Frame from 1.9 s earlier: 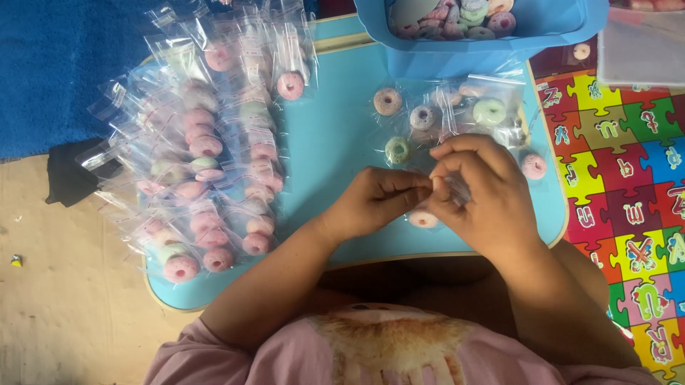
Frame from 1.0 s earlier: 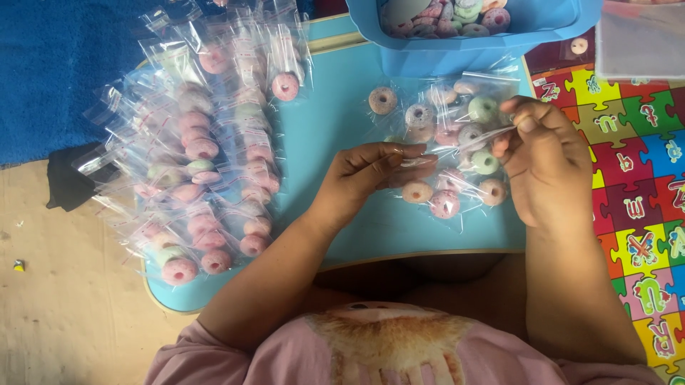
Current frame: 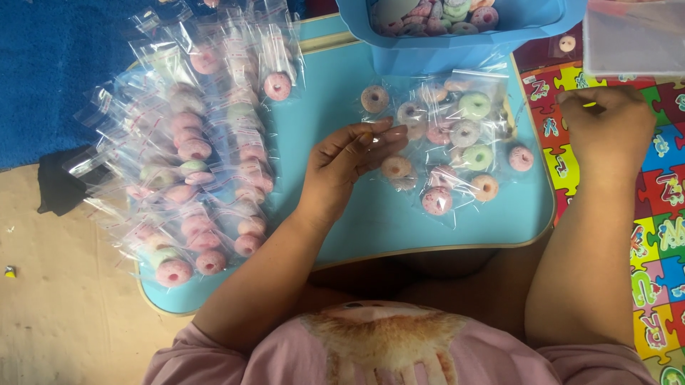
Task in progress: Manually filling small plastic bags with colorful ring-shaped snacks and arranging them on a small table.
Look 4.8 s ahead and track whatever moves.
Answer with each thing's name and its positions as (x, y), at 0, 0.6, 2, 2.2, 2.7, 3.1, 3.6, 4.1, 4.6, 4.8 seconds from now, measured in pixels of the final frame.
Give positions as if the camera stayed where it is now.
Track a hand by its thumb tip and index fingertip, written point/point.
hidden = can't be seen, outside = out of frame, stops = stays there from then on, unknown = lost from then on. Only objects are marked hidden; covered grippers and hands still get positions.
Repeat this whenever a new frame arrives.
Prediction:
clear bag with peach ring snack: (395, 153) (395, 153) (397, 159) (399, 160) (403, 161) (406, 165) (404, 171) stops
left hand: (364, 142)/(386, 125) (365, 137)/(388, 124) (370, 143)/(392, 129) (373, 142)/(394, 131) (392, 156)/(397, 125) (390, 157)/(399, 134) (378, 154)/(397, 132) (367, 151)/(399, 134) (390, 165)/(397, 133) (389, 164)/(396, 131)
right hand: (568, 95)/(582, 95) (603, 86)/(592, 73) (443, 157)/(446, 130) (418, 165)/(421, 152) (434, 159)/(435, 149) (436, 163)/(438, 147) (436, 167)/(425, 156) (432, 167)/(421, 154) stops

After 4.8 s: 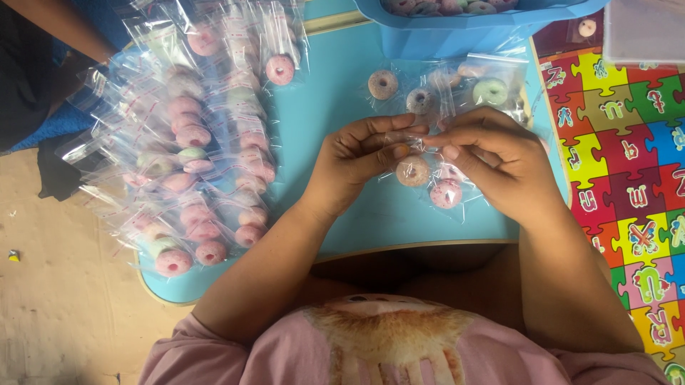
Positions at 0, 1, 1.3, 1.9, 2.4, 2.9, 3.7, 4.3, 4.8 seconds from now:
clear bag with peach ring snack: (413, 161) (416, 162) (415, 165) (419, 161) (424, 163) (454, 148) (430, 152) stops
left hand: (400, 154)/(409, 119) (410, 166)/(414, 125) (403, 158)/(408, 136) (402, 150)/(412, 136) (404, 149)/(416, 134) (397, 142)/(406, 121) (363, 114)/(375, 93) (353, 106)/(364, 92) (358, 112)/(362, 97)
right hand: (445, 155)/(435, 141) (436, 168)/(437, 124) (425, 174)/(434, 139) (436, 159)/(445, 145) (444, 155)/(450, 144) (475, 142)/(480, 129) (486, 123)/(490, 110) (331, 117)/(322, 98) (254, 36)/(258, 26)

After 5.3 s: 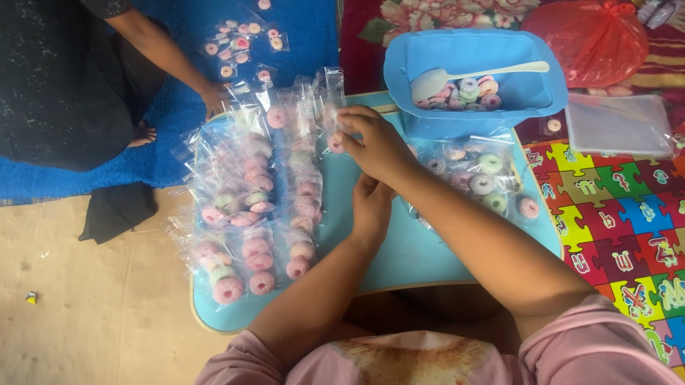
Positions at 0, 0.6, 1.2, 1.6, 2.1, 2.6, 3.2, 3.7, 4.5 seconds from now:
clear bag with pink ring snack: (337, 130) (343, 147) (430, 213) (432, 207) (433, 204) (442, 213) (451, 233) (454, 231) (421, 193)
left hand: (394, 171)/(395, 169) (402, 173)/(401, 164) (399, 175)/(436, 175) (437, 196)/(445, 187) (437, 181)/(449, 187) (445, 198)/(454, 206) (455, 232)/(467, 229) (458, 219)/(468, 215) (413, 176)/(430, 174)
right hand: (339, 133)/(341, 121) (358, 141)/(360, 131) (451, 210)/(454, 201) (457, 202)/(459, 197) (466, 196)/(462, 191) (471, 197)/(468, 184) (473, 219)/(472, 220) (467, 210)/(468, 213) (550, 168)/(552, 164)

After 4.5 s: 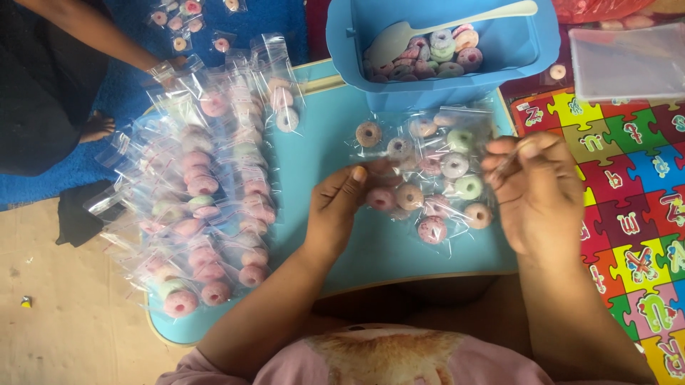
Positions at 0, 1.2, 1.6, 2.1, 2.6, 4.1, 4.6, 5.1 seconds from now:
clear bag with pink ring snack: (380, 185) (381, 181) (379, 180) (382, 183) (381, 183) (398, 192) (401, 203) (397, 206)
left hand: (359, 173)/(384, 166) (357, 170)/(380, 161) (357, 169)/(380, 160) (360, 171)/(383, 162) (360, 173)/(383, 164) (391, 187)/(400, 171) (387, 195)/(396, 184) (374, 187)/(393, 178)
right hand: (527, 151)/(528, 146) (607, 105)/(631, 94) (598, 106)/(634, 107) (593, 108)/(613, 90) (570, 127)/(594, 94) (418, 196)/(428, 164) (420, 193)/(417, 181) (423, 198)/(412, 194)

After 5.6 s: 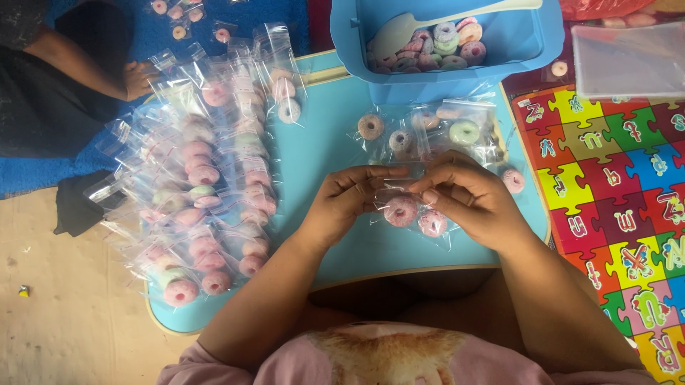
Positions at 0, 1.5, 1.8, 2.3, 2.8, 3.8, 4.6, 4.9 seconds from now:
clear bag with pink ring snack: (401, 201) (413, 205) (407, 201) (406, 192) (411, 194) (416, 214) (441, 181) (436, 180)
left hand: (376, 182)/(397, 173) (404, 199)/(413, 184) (397, 196)/(408, 184) (393, 186)/(401, 173) (389, 179)/(399, 173) (401, 204)/(406, 196) (353, 159)/(363, 143) (355, 160)/(367, 145)
right hand: (428, 195)/(419, 189) (406, 213)/(418, 178) (417, 206)/(428, 177) (423, 198)/(437, 156) (433, 193)/(444, 163) (440, 213)/(433, 197) (451, 177)/(454, 165) (447, 167)/(442, 153)

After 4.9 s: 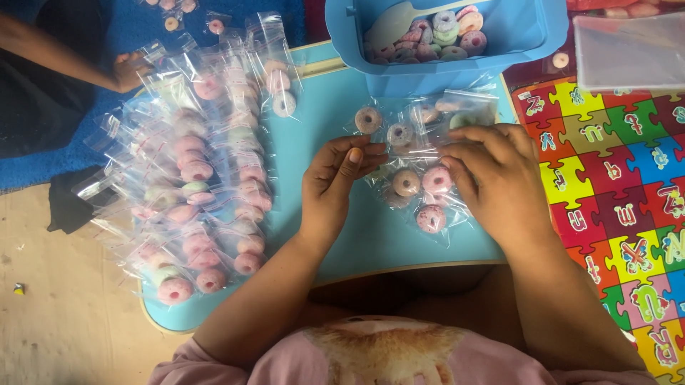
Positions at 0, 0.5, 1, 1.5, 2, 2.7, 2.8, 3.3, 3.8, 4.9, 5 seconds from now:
clear bag with white ring snack: (283, 91) (283, 91) (283, 91) (281, 95) (382, 173) (401, 184) (403, 184) (397, 173) (401, 190) (405, 231) (401, 228)
left hand: (355, 155)/(367, 140) (348, 149)/(360, 134) (334, 140)/(339, 125) (336, 141)/(342, 128) (326, 156)/(382, 132) (383, 166)/(402, 162) (380, 167)/(399, 167) (374, 155)/(398, 151) (385, 168)/(407, 173) (404, 224)/(409, 231) (399, 216)/(418, 212)
right hand: (449, 162)/(444, 148) (411, 172)/(404, 145) (293, 84)/(293, 75) (297, 105)/(276, 86) (417, 183)/(405, 154) (428, 186)/(451, 140) (432, 182)/(455, 140) (417, 186)/(435, 150) (454, 169)/(466, 148) (426, 206)/(424, 202) (424, 194)/(419, 199)

